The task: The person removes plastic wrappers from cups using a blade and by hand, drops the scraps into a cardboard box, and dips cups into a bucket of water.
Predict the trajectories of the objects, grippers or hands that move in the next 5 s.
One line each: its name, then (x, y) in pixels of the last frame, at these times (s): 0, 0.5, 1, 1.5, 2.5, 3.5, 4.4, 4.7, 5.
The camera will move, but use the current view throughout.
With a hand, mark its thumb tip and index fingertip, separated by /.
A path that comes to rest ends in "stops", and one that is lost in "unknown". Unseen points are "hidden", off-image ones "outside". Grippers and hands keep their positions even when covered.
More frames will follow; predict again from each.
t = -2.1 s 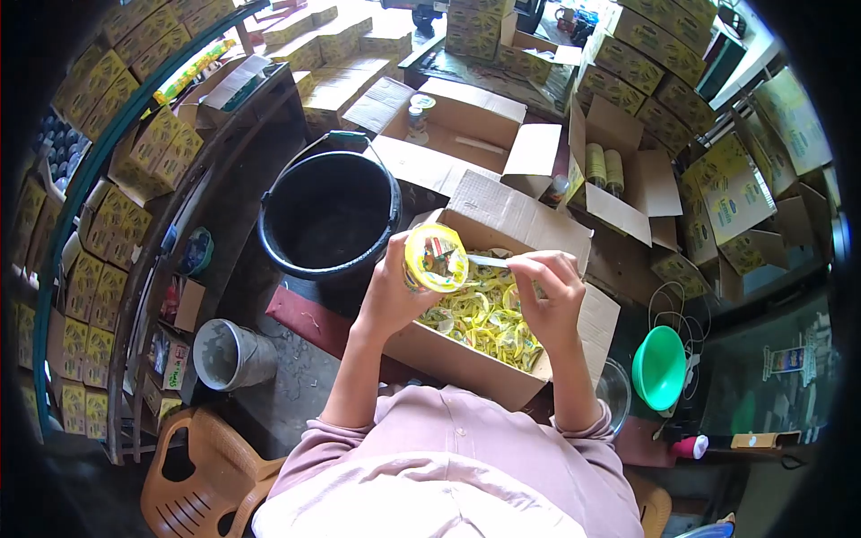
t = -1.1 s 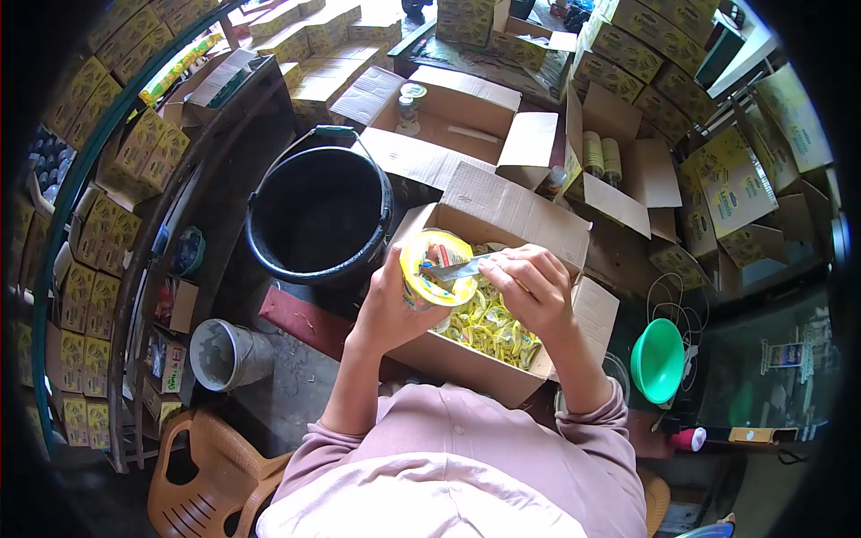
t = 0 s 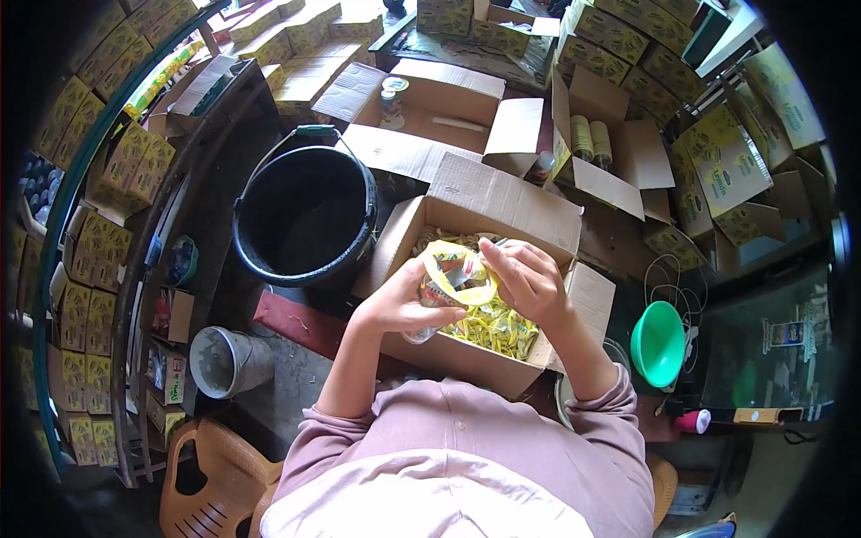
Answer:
clear plastic cup with yellow rim: (448, 284) (452, 298) (460, 274) (465, 306) (458, 283) (457, 309) (451, 318) (454, 306) (465, 282)
flat metal blade: (482, 260) (475, 262) (496, 250) (493, 269) (492, 257) (487, 276) (520, 250) (520, 313) (522, 304)
yellow printed plastic lid film: (459, 272) (464, 281) (463, 265) (476, 291) (464, 275) (467, 296) (510, 262) hidden hidden
left hand: (462, 316)/(468, 266) (439, 326)/(482, 292) (478, 305)/(465, 248) (473, 342)/(490, 306) (476, 314)/(477, 268) (452, 353)/(471, 339) (423, 344)/(480, 334) (454, 356)/(486, 306) (476, 325)/(479, 249)
right hand: (489, 274)/(482, 236) (485, 271)/(481, 241) (496, 264)/(489, 229) (497, 279)/(493, 248) (492, 271)/(487, 236) (493, 280)/(492, 256) (525, 250)/(523, 245) (540, 312)/(522, 265) (530, 317)/(523, 302)

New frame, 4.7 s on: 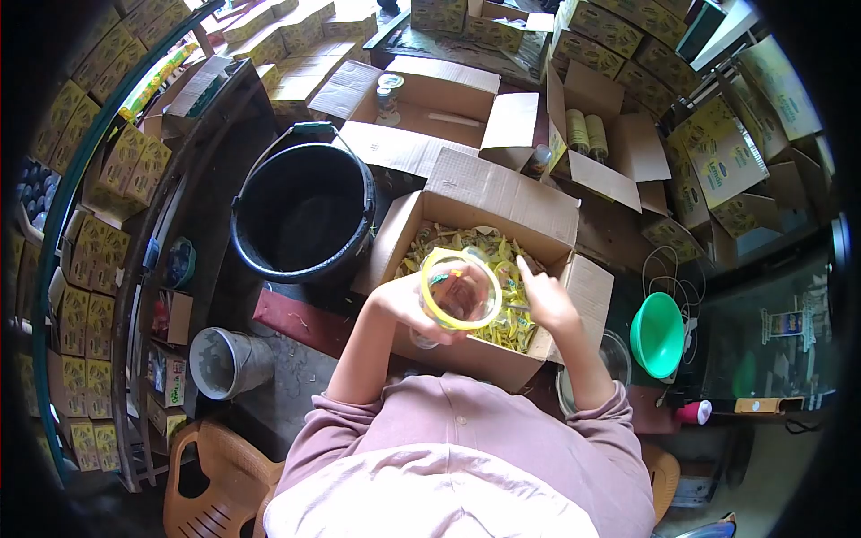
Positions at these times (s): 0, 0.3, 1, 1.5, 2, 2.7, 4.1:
clear plastic cup with yellow rim: (455, 296) (465, 272) (437, 255) (442, 248) (443, 239) (450, 247) (455, 262)
flat metal blade: (519, 305) (521, 295) (530, 244) (505, 261) (493, 253) (495, 246) (504, 254)
left hand: (456, 347)/(487, 296) (478, 314)/(479, 238) (470, 270)/(420, 225) (471, 277)/(443, 222) (463, 280)/(418, 219) (473, 277)/(436, 222) (467, 298)/(452, 234)
right hand: (540, 304)/(520, 257) (530, 308)/(523, 294) (522, 262)/(534, 245) (502, 271)/(510, 263) (490, 267)/(497, 259) (491, 257)/(498, 248) (502, 270)/(510, 257)

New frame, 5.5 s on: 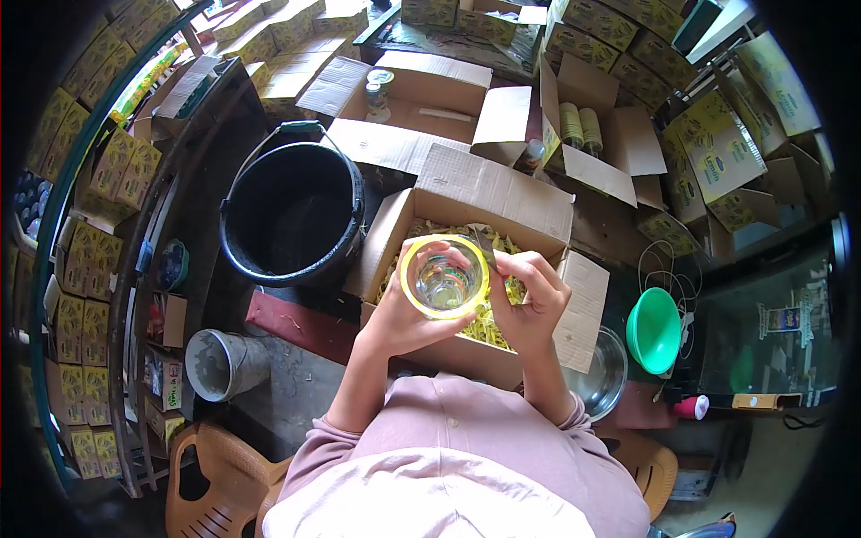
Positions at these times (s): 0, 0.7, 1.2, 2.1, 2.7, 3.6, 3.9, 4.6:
clear plastic cup with yellow rim: (444, 277) (446, 279) (446, 279) (444, 275) (444, 252) (450, 271) (448, 267) (449, 283)
left hand: (470, 315)/(450, 245) (471, 310)/(450, 251) (468, 313)/(449, 250) (473, 309)/(447, 246) (472, 283)/(444, 224) (467, 307)/(463, 250) (478, 302)/(459, 237) (468, 322)/(472, 259)

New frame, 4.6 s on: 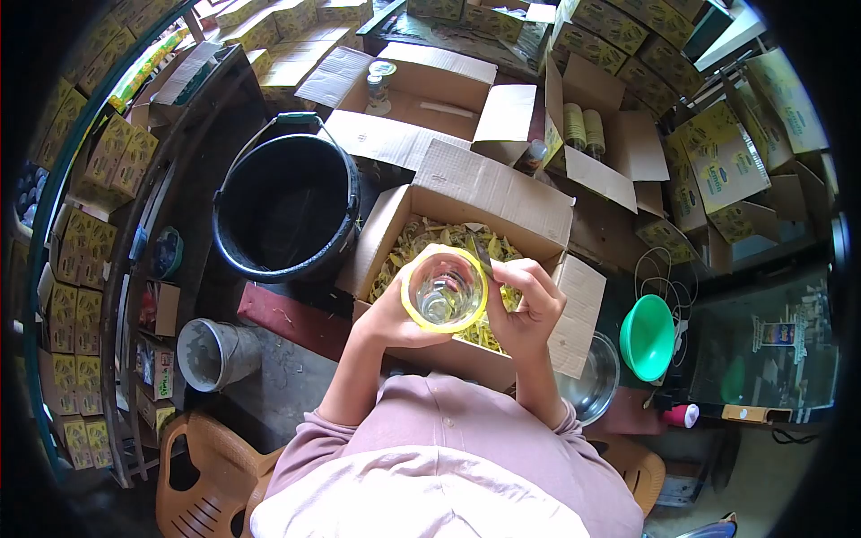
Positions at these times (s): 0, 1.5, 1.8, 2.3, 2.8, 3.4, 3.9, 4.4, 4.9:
clear plastic cup with yellow rim: (444, 291) (431, 293) (392, 284) (424, 303) (436, 290) (436, 264) (436, 267) (428, 268) (429, 255)
flat metal blade: (483, 257) (470, 255) (455, 266) (477, 308) (484, 267) (483, 254) (485, 262) (516, 249) (490, 264)
left hand: (462, 330)/(469, 266) (452, 328)/(435, 259) (421, 329)/(395, 250) (450, 341)/(430, 274) (453, 327)/(450, 264) (444, 306)/(440, 230) (459, 306)/(440, 237) (443, 310)/(437, 237) (453, 291)/(427, 222)
right hand: (487, 277)/(492, 263) (467, 277)/(474, 264) (449, 289)/(460, 274) (473, 323)/(482, 315) (481, 293)/(488, 274) (482, 273)/(487, 255) (481, 281)/(487, 265) (507, 270)/(518, 255) (485, 282)/(497, 267)

